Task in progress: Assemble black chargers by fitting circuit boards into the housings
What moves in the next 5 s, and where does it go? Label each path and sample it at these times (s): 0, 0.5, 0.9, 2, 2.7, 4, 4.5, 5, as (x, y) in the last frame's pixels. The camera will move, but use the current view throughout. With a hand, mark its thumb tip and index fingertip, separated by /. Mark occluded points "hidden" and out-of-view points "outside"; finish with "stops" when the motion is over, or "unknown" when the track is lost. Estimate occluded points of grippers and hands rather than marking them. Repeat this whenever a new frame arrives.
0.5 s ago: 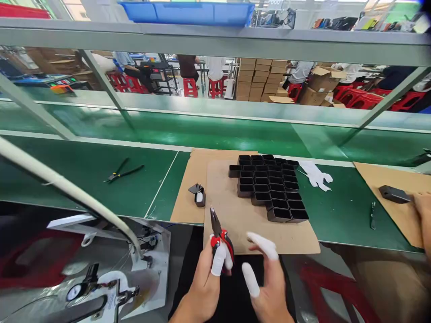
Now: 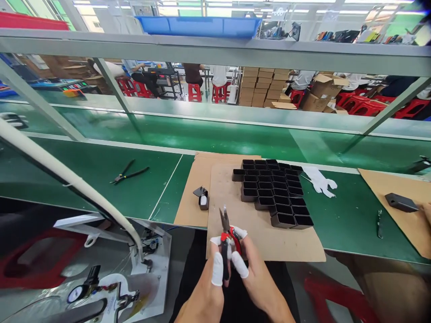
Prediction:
red and black long-nose pliers: (228, 240) (267, 241) (269, 261) (251, 250) (246, 226) (360, 221) (343, 209) (348, 218)
black charger housing: (203, 203) (202, 204) (216, 224) (216, 228) (203, 189) (204, 185) stops
green circuit board with black plug cap: (202, 196) (201, 196) (227, 216) (233, 225) (226, 209) (231, 210) hidden hidden
left hand: (216, 254)/(229, 246) (210, 205)/(202, 196) (210, 226)/(222, 211) (215, 222)/(226, 216) (210, 191)/(198, 178) unknown
right hand: (233, 253)/(231, 232) (265, 256)/(266, 232) (274, 276)/(266, 253) (254, 258)/(258, 261) (249, 231)/(258, 238) (365, 228)/(365, 235) (345, 213)/(351, 215) (276, 256)/(283, 261)

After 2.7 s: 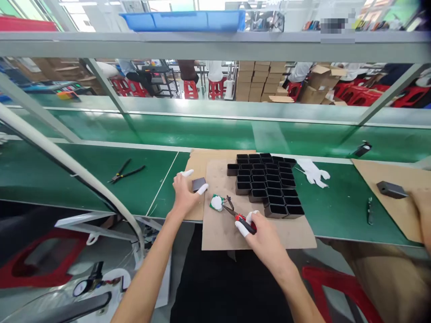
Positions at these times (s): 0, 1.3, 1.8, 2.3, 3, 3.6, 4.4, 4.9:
red and black long-nose pliers: (240, 218) (348, 210) (332, 199) (337, 207) stops
black charger housing: (198, 185) (199, 181) (199, 181) (199, 181) (199, 181) (209, 232) (216, 255) (217, 253)
green circuit board with black plug cap: (220, 203) (225, 204) hidden hidden (245, 211) (243, 224) (235, 255) (233, 254)
right hand: (241, 223)/(250, 229) (352, 215)/(351, 222) (334, 202)/(339, 204) (265, 244)/(272, 248) (247, 219)/(240, 204) (243, 240)/(248, 212) (230, 287)/(236, 236) (229, 286)/(234, 233)

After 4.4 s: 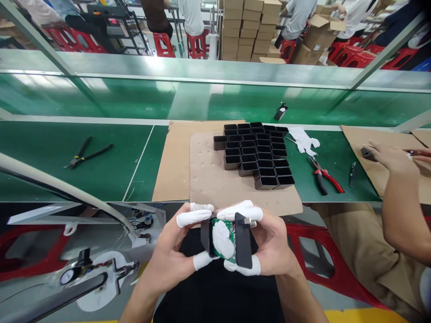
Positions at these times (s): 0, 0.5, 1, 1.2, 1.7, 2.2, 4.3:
right hand: (223, 274)/(228, 219) (222, 271)/(225, 215) (221, 264)/(224, 220) (221, 260)/(223, 221) (221, 258)/(222, 222) (228, 268)/(234, 226) unknown

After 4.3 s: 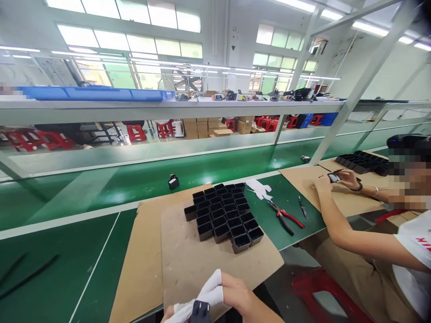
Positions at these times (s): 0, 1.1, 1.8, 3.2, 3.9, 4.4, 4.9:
black charger housing: hidden (232, 255) (215, 268) (150, 274) (156, 273) (145, 271) (174, 262)
green circuit board with black plug cap: hidden (224, 230) (208, 250) (145, 262) (151, 264) (141, 263) (173, 254)

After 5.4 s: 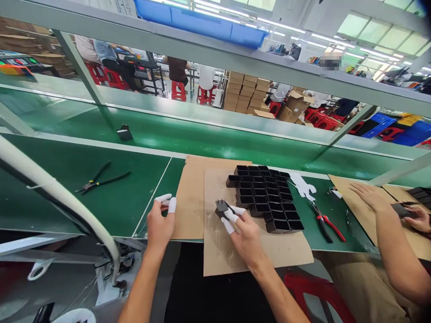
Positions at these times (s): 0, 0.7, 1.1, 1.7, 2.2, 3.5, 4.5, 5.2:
black charger housing: (223, 213) (224, 214) (222, 213) (224, 219) (238, 227) (232, 213) stops
green circuit board with black plug cap: (222, 206) (218, 208) (217, 209) (235, 206) (241, 210) (225, 210) stops
left hand: (174, 198)/(171, 195) (177, 199)/(173, 196) (176, 199)/(174, 197) (178, 200)/(176, 200) (181, 199)/(178, 199) (184, 198)/(179, 196) (187, 198)/(182, 196) (188, 198)/(182, 195)
right hand: (229, 218)/(223, 210) (226, 219)/(225, 209) (228, 219)/(223, 211) (232, 221)/(232, 212) (248, 232)/(233, 221) (231, 221)/(234, 207) (231, 221)/(231, 211) (232, 220)/(234, 208)

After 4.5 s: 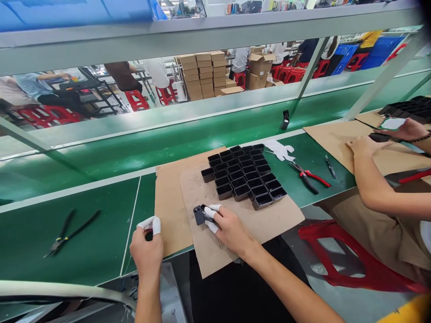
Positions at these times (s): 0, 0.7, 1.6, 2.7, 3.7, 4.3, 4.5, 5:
black charger housing: (208, 215) (208, 214) (207, 215) (212, 210) (239, 210) (224, 202) stops
green circuit board with black plug cap: (199, 214) (200, 213) (198, 215) (202, 212) (238, 188) (221, 187) stops
right hand: (210, 223)/(206, 214) (210, 222)/(206, 211) (209, 221)/(206, 213) (214, 219)/(207, 207) (251, 212)/(231, 206) (224, 197)/(218, 199) (226, 202)/(218, 199) (225, 201)/(218, 199)

